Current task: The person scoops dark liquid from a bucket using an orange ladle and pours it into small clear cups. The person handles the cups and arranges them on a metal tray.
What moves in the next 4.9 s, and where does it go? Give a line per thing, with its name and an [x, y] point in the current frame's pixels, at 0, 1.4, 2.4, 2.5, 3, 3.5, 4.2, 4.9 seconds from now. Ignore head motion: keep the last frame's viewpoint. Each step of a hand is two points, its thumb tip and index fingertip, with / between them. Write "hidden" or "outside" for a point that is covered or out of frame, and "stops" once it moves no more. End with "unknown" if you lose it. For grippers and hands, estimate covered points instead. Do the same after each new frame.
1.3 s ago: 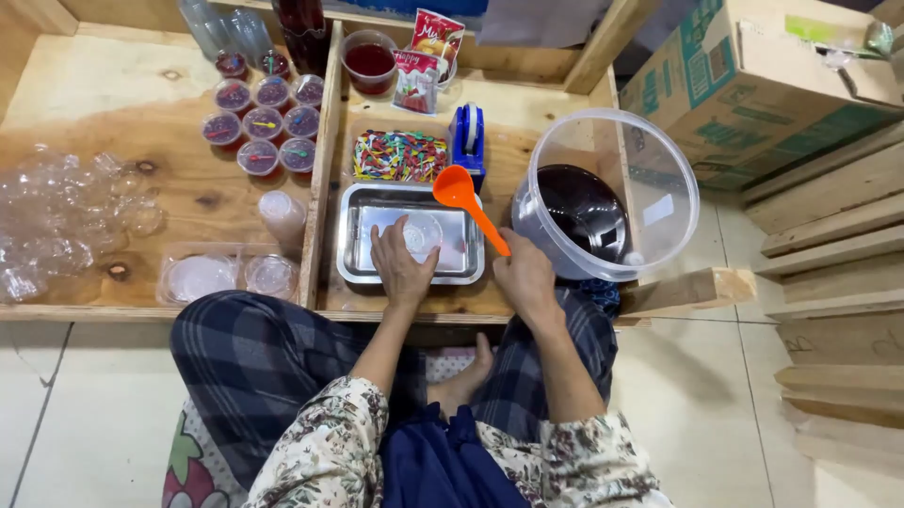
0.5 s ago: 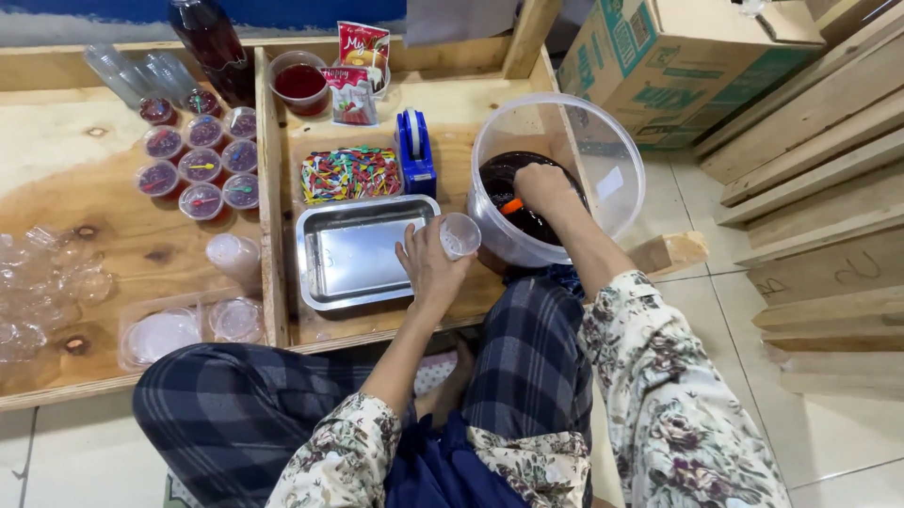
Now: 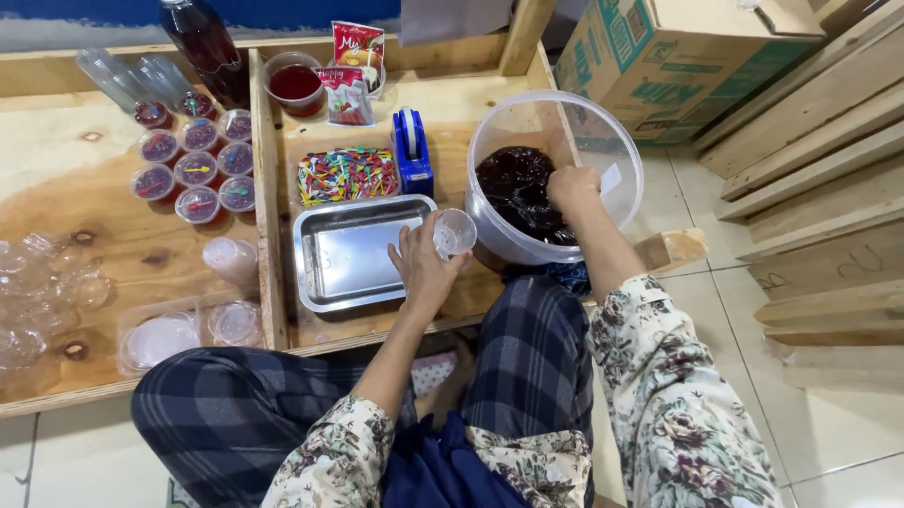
orange ladle: hidden hidden hidden [511, 213] hidden hidden hidden [523, 187]
right hand: [568, 190]/[565, 195] [541, 166]/[538, 169] [534, 188]/[535, 191] [524, 197]/[524, 201] [544, 165]/[542, 170] [509, 179]/[508, 182] [535, 196]/[537, 202] [537, 186]/[534, 187]

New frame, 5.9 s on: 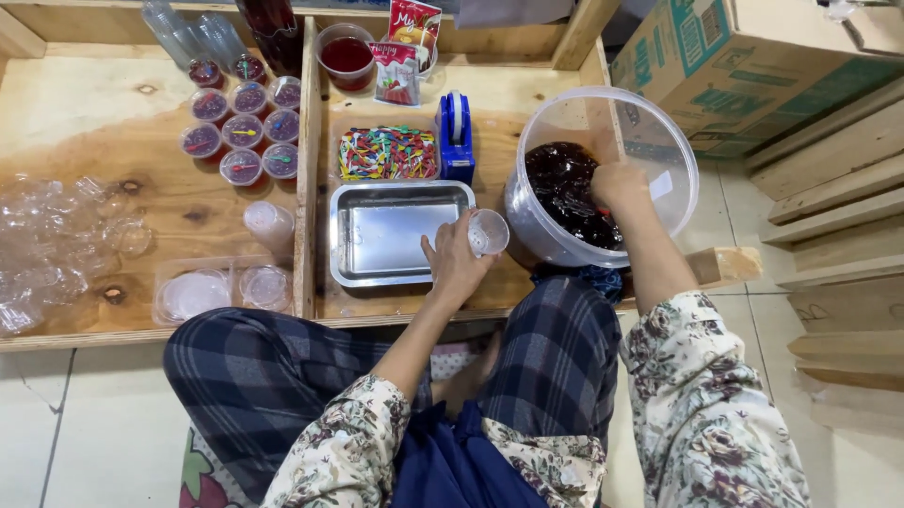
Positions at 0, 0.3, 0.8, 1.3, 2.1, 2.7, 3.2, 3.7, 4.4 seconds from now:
orange ladle: [603, 210] [552, 217] [552, 198] [552, 177] [590, 182] [611, 178] [554, 208] [587, 199] [584, 209]
small clear plastic cup: [487, 233] [489, 233] [487, 233] [490, 235] [494, 236] [496, 211] [487, 207] [492, 211] [495, 217]
left hand: [502, 255]/[476, 210] [504, 255]/[479, 213] [501, 256]/[476, 211] [504, 258]/[479, 214] [508, 260]/[482, 216] [514, 236]/[485, 193] [513, 226]/[476, 183] [521, 231]/[484, 189] [520, 237]/[484, 195]
right hand: [610, 183]/[608, 190] [559, 210]/[555, 211] [590, 182]/[590, 185] [565, 186]/[557, 179] [627, 172]/[623, 177] [712, 180]/[699, 180] [622, 227]/[615, 226] [655, 250]/[649, 243] [639, 198]/[624, 202]

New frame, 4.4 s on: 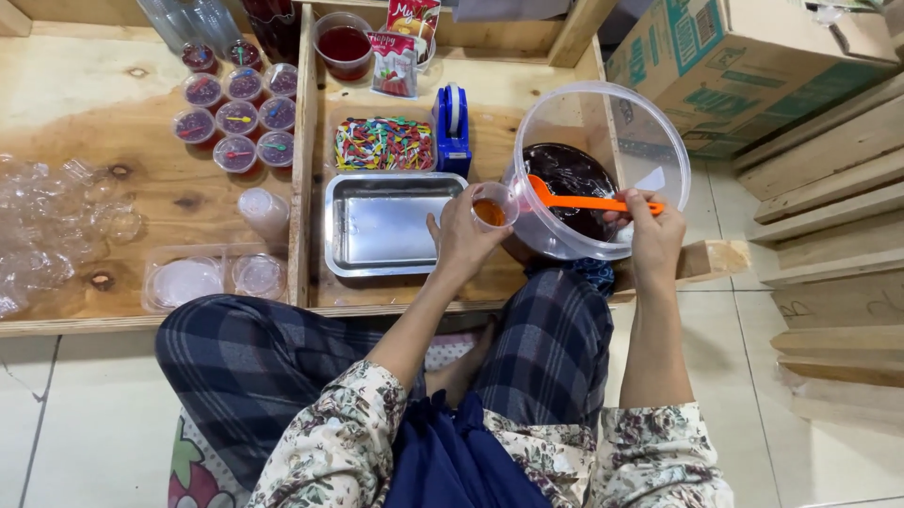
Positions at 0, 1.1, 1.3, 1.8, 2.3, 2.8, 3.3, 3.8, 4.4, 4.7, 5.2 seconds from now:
orange ladle: [579, 202] [547, 208] [550, 212] [571, 198] [591, 201] [612, 181] [507, 202] [434, 221] [401, 220] [423, 217] [430, 229]
small clear plastic cup: [492, 209] [493, 201] [493, 201] [491, 203] [492, 205] [495, 200] [440, 205] [399, 225] stops
left hand: [515, 229]/[481, 187] [515, 221]/[479, 178] [515, 223]/[480, 179] [514, 225]/[481, 183] [514, 229]/[480, 186] [514, 223]/[486, 180] [460, 221]/[424, 185] [410, 239]/[378, 211] [405, 235]/[375, 213] [404, 240]/[377, 215] [389, 248]/[368, 212]
right hand: [633, 192]/[619, 196] [599, 257]/[594, 249] [604, 268]/[599, 257] [602, 198]/[601, 204] [658, 194]/[642, 199] [722, 188]/[703, 188] [578, 204]/[561, 209] [471, 247]/[464, 246] [417, 270]/[410, 258] [426, 259]/[421, 246] [423, 290]/[432, 268]

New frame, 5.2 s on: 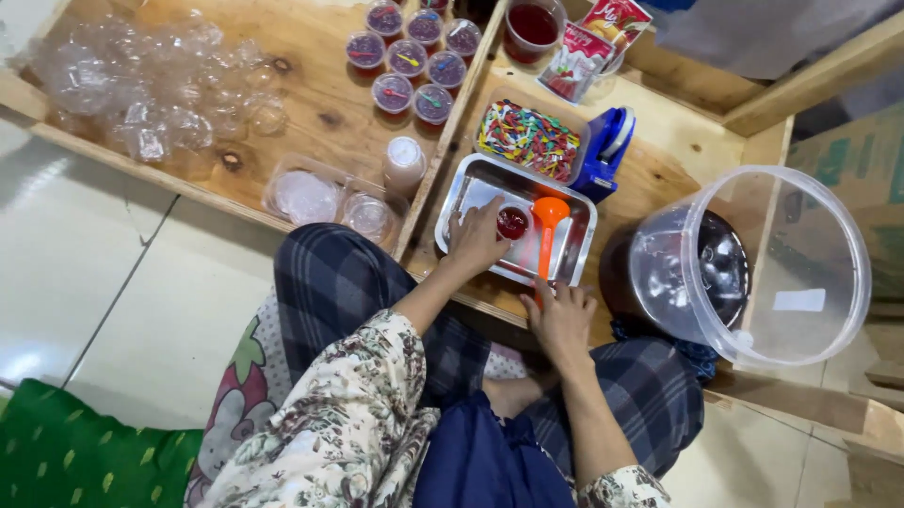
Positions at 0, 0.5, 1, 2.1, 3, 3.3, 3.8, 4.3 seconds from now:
clear round cup lid: hidden hidden hidden hidden [539, 226] [546, 230] [512, 222] [511, 222]
left hand: [506, 244]/[500, 200] [373, 197]/[369, 193] [370, 211]/[366, 206] [369, 212]/[363, 205] [467, 171]/[480, 143] [507, 223]/[517, 198] [502, 233]/[503, 193] [498, 237]/[504, 202]
right hand: [522, 298]/[538, 280] [424, 246]/[418, 235] [380, 227]/[377, 220] [387, 218]/[385, 213] [560, 231]/[560, 210] [565, 231]/[566, 213] [533, 222]/[536, 207] [523, 234]/[529, 212]

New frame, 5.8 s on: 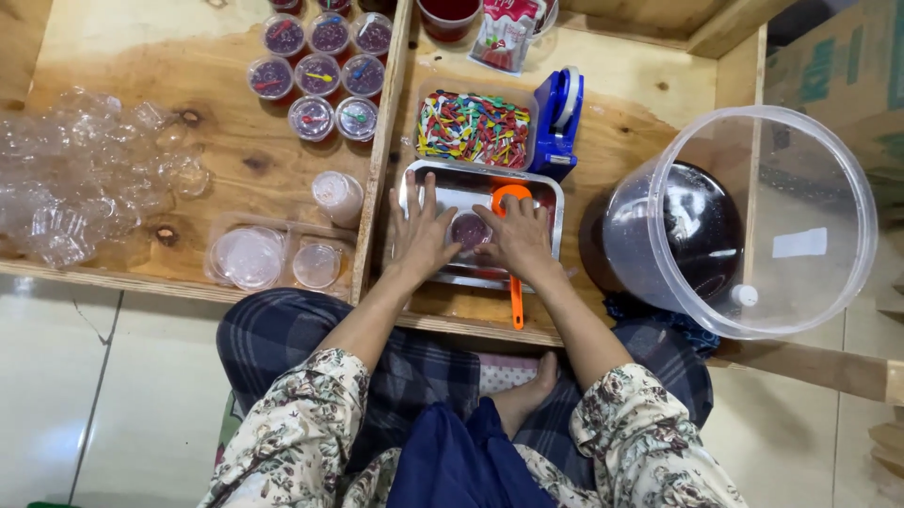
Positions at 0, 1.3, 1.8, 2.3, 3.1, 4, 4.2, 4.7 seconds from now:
left hand: [456, 244]/[455, 211] [450, 241]/[457, 206] [455, 243]/[451, 207] [452, 242]/[453, 206] [446, 242]/[449, 206] [457, 228]/[447, 180] [462, 235]/[448, 187] [461, 245]/[448, 196]
right hand: [477, 250]/[479, 207] [473, 248]/[481, 207] [473, 250]/[481, 201] [471, 249]/[480, 209] [464, 244]/[469, 205] [469, 176]/[473, 160] [445, 173]/[458, 145] [454, 171]/[456, 156]

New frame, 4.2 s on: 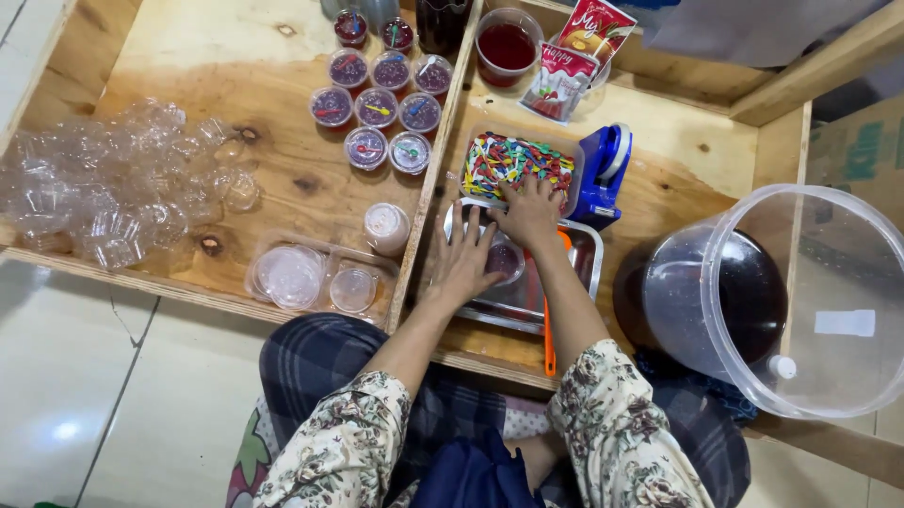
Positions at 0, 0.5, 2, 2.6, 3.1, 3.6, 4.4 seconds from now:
small clear plastic cup: [503, 261] [502, 259] [500, 269] [509, 262] [384, 215] [313, 161] [311, 152]
clear round cup lid: [503, 260] [501, 258] [500, 266] [510, 259] [383, 212] [311, 158] [309, 148]
tiny yellow plastic spoon: hidden hidden [517, 266] [513, 252] [374, 193] [300, 143] [301, 137]
left hand: [503, 275]/[492, 226] [499, 284]/[491, 234] [499, 287]/[491, 242] [510, 284]/[495, 234] [404, 238]/[369, 181] [336, 179]/[294, 150] [338, 167]/[291, 139]
right hand: [489, 211]/[503, 185] [497, 210]/[500, 196] [523, 272]/[514, 263] [532, 259]/[528, 239] [433, 220]/[401, 177] [374, 168]/[340, 139] [375, 179]/[362, 160]

